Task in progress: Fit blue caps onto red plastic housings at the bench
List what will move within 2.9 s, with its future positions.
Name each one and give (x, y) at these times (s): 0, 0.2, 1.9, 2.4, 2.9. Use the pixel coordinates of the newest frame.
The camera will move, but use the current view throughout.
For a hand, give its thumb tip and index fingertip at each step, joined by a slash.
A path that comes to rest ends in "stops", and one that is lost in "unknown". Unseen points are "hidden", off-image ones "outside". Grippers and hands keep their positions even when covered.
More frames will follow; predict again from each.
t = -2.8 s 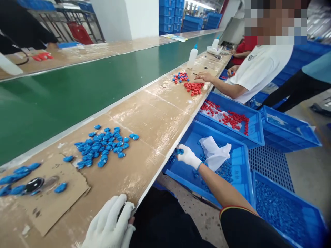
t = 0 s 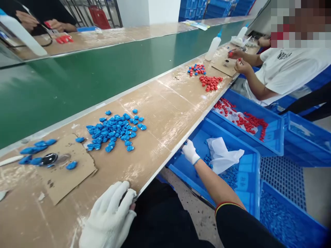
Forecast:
right hand: (170, 143)/(171, 140) (191, 144)/(194, 146) (166, 160)/(162, 150) unknown

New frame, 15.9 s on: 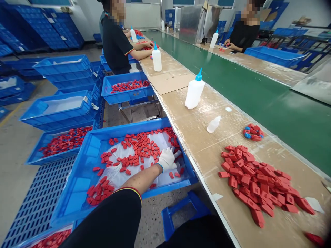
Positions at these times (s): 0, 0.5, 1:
left hand: (177, 161)/(177, 153) (178, 153)/(176, 148) (193, 143)/(192, 138)

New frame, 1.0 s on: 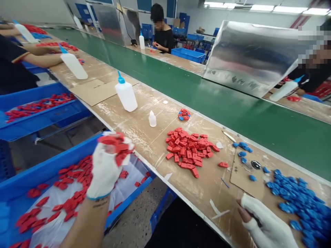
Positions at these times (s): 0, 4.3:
left hand: (125, 144)/(125, 139) (174, 154)/(175, 146)
right hand: (237, 211)/(241, 216) (254, 222)/(260, 234)

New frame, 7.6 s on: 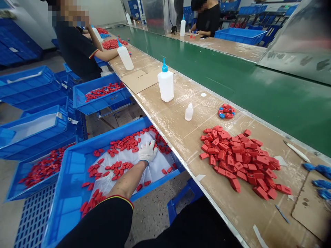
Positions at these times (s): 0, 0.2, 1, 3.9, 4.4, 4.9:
handful of red plastic housings: hidden hidden hidden hidden (118, 150) (161, 143)
left hand: (157, 148)/(153, 142) (156, 145)/(152, 141) (164, 149)/(175, 137) (138, 142)/(133, 139) (115, 138)/(124, 142) (155, 129)/(161, 132)

